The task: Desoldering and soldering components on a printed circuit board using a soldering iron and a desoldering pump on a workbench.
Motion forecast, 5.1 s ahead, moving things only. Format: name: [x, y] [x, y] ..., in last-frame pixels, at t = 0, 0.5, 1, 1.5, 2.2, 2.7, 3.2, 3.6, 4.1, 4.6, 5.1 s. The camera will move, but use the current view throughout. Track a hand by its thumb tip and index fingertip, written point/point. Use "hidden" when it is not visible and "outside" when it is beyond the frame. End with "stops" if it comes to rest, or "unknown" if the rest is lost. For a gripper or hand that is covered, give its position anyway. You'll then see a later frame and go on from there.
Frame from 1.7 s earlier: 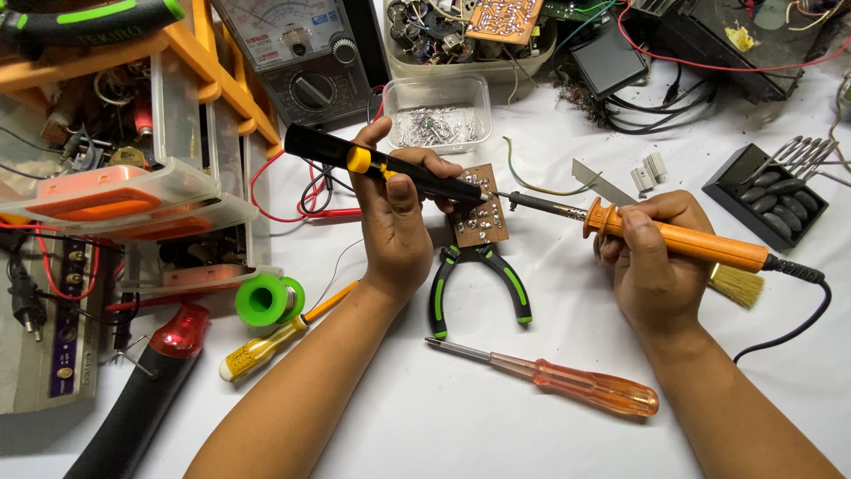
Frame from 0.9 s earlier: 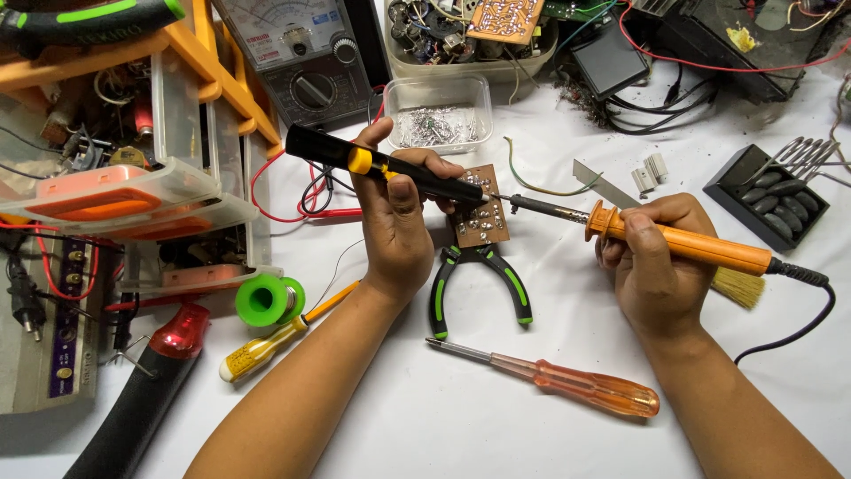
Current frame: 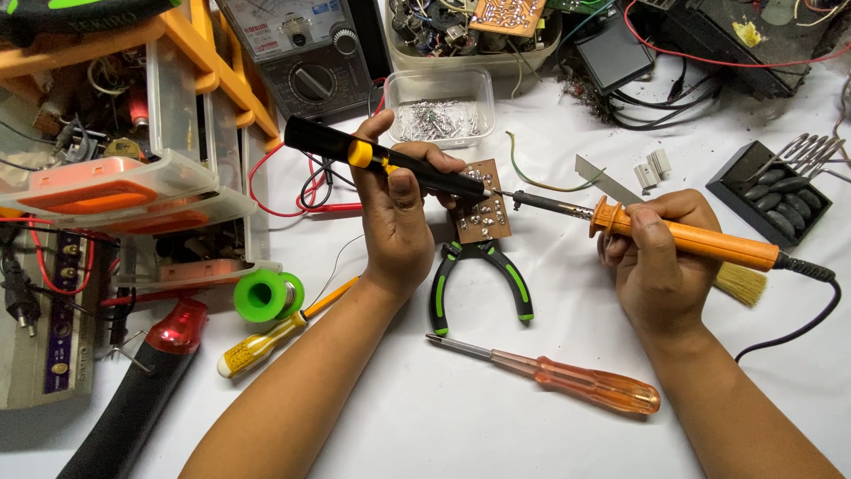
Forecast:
black and yellow desoldering pump: [384, 161] [385, 160] [384, 160] [384, 160] [384, 160] [384, 160] [385, 155] [400, 88] [412, 68] [421, 72] [421, 73]
left hand: [397, 171]/[395, 124] [398, 172]/[395, 125] [396, 170]/[394, 123] [398, 173]/[395, 125] [398, 171]/[395, 125] [400, 172]/[394, 123] [398, 168]/[392, 119] [420, 101]/[400, 31] [418, 72]/[436, 34] [426, 77]/[443, 40] [428, 77]/[445, 40]

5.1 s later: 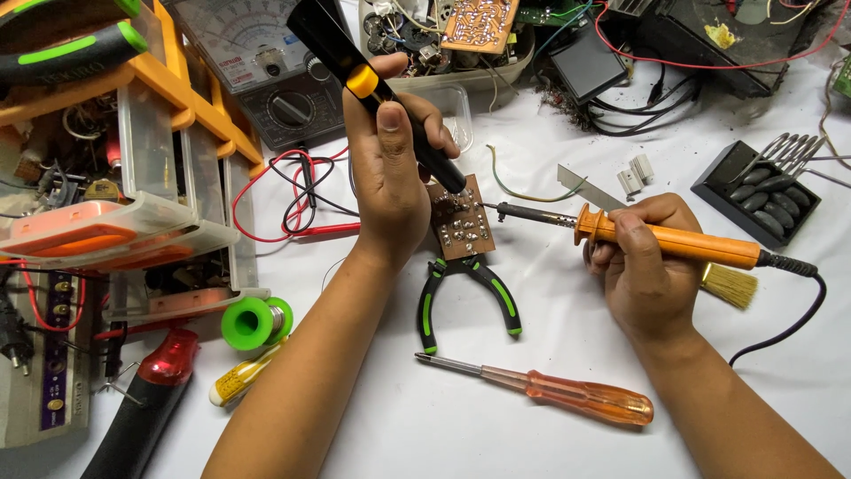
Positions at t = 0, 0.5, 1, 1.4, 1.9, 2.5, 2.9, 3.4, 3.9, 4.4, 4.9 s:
black and yellow desoldering pump: [382, 102] [377, 96] [374, 94] [381, 96] [394, 95] [395, 95] [394, 95] [394, 94] [404, 103] [431, 114] [422, 105]
left hand: [386, 108]/[405, 68] [382, 99]/[399, 66] [380, 98]/[396, 61] [387, 103]/[408, 68] [405, 97]/[420, 71] [402, 97]/[420, 73] [403, 96]/[422, 73] [402, 94]/[420, 71] [419, 112]/[434, 82] [448, 126]/[460, 94] [438, 126]/[456, 107]

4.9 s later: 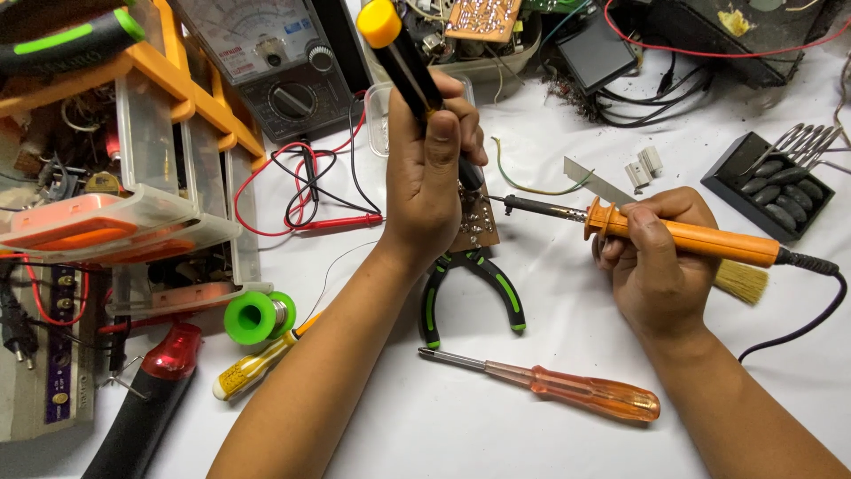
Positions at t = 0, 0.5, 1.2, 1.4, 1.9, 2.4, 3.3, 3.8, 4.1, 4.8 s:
orange soldering iron: [648, 232] [666, 227] [668, 229] [668, 229] [665, 231] [666, 232] [665, 234] [667, 233] [659, 228] [660, 224]
black and yellow desoldering pump: [425, 96] [287, 86] [253, 81] [248, 65] [259, 85] [256, 67] [249, 84] [223, 62] [243, 46] [405, 232]
left hand: [442, 117]/[460, 97] [150, 106]/[315, 89] [202, 61]/[270, 73] [290, 46]/[273, 33] [195, 68]/[292, 97] [292, 48]/[271, 16] [215, 69]/[273, 78] [252, 41]/[219, 4] [272, 48]/outside [442, 258]/[414, 252]
right hand: [640, 209]/[636, 220] [665, 207]/[661, 212] [667, 212]/[661, 215] [665, 213]/[661, 216] [661, 212]/[654, 218] [660, 215]/[654, 218] [663, 216]/[659, 222] [664, 216]/[660, 222] [658, 212]/[653, 215] [662, 208]/[656, 208]

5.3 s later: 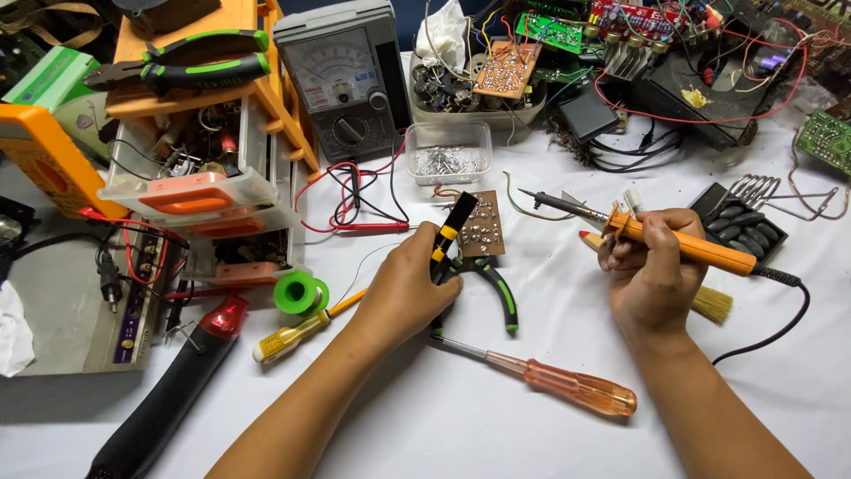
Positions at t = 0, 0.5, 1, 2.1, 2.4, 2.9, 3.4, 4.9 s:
black and yellow desoldering pump: [443, 245] [432, 228] [444, 215] [397, 186] [393, 191] [401, 195] [413, 199] [413, 208]
small brown circuit board: [480, 224] [479, 223] [480, 225] [456, 202] [453, 206] [459, 213] [462, 221] [469, 216]
small green and black needle-nose pliers: [469, 265] [460, 264] [458, 265] [450, 262] stops
left hand: [454, 281]/[433, 261] [453, 252]/[425, 243] [457, 245]/[442, 229] [430, 205]/[417, 193] [425, 208]/[409, 196] [431, 216]/[428, 193] [436, 219]/[430, 198] [434, 226]/[439, 220]

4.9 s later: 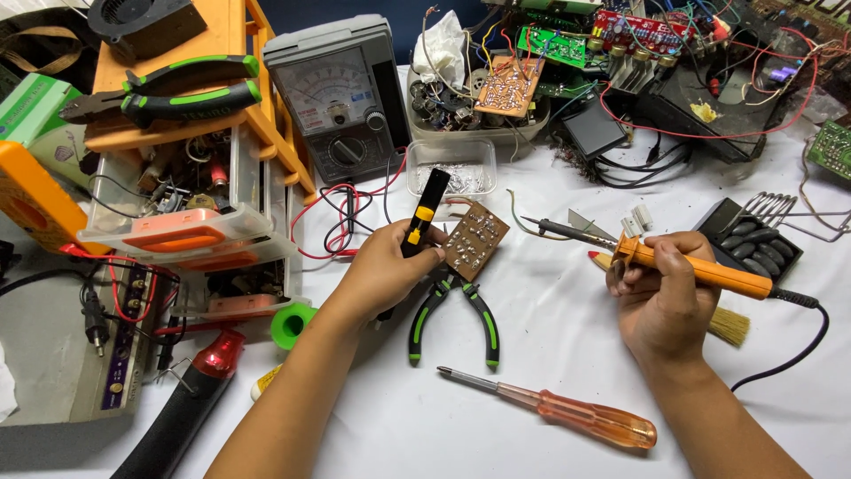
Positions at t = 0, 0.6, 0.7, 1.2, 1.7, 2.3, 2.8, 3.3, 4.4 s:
orange soldering iron: [660, 261] [661, 261] [662, 263] [666, 267] [642, 278] [641, 280] [654, 284] [638, 285] [646, 246]
black and yellow desoldering pump: [415, 233] [417, 228] [419, 228] [380, 181] [365, 224] [372, 232] [393, 233] [384, 223] [382, 229]
small brown circuit board: [475, 241] [472, 257] stops
left hand: [438, 251]/[443, 244] [433, 241]/[441, 241] [434, 240]/[440, 241] [396, 190]/[402, 181] [375, 240]/[369, 192] [387, 247]/[390, 211] [400, 252]/[418, 223] [391, 239]/[406, 218] [387, 247]/[404, 223]
right hand: [664, 243]/[654, 247] [668, 249]/[658, 252] [667, 250]/[661, 253] [669, 254]/[663, 256] [639, 265]/[632, 269] [638, 266]/[630, 270] [647, 269]/[643, 276] [625, 266]/[624, 277] [662, 218]/[630, 238]

